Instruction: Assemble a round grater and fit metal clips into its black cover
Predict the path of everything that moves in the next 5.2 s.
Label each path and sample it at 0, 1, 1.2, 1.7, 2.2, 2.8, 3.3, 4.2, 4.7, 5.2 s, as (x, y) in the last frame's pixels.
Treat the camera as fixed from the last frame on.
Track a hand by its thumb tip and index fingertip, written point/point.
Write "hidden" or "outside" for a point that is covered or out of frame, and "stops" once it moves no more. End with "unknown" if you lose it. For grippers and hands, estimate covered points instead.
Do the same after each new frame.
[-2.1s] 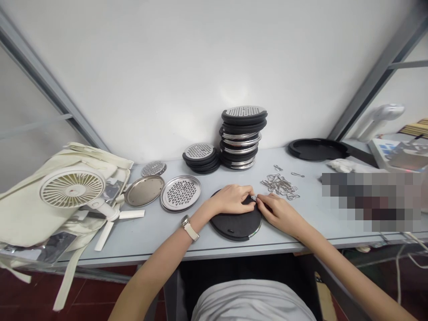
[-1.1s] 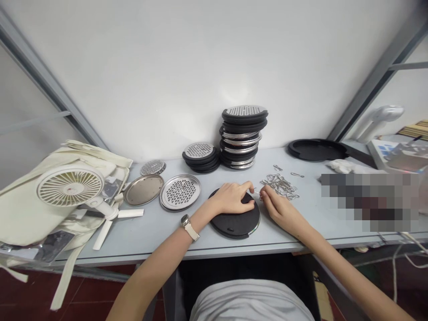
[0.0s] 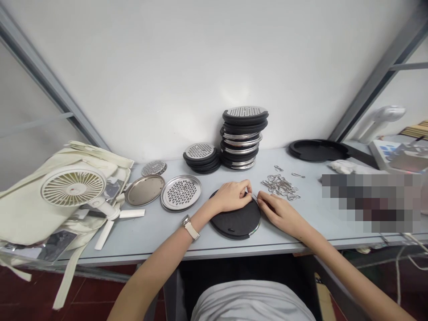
left hand: (250, 197)/(251, 194) (254, 201)/(256, 197) (253, 202)/(256, 197) (252, 202)/(254, 197) (253, 203)/(255, 197) (253, 204)/(259, 193) (254, 204)/(258, 194) (253, 204)/(260, 193) stops

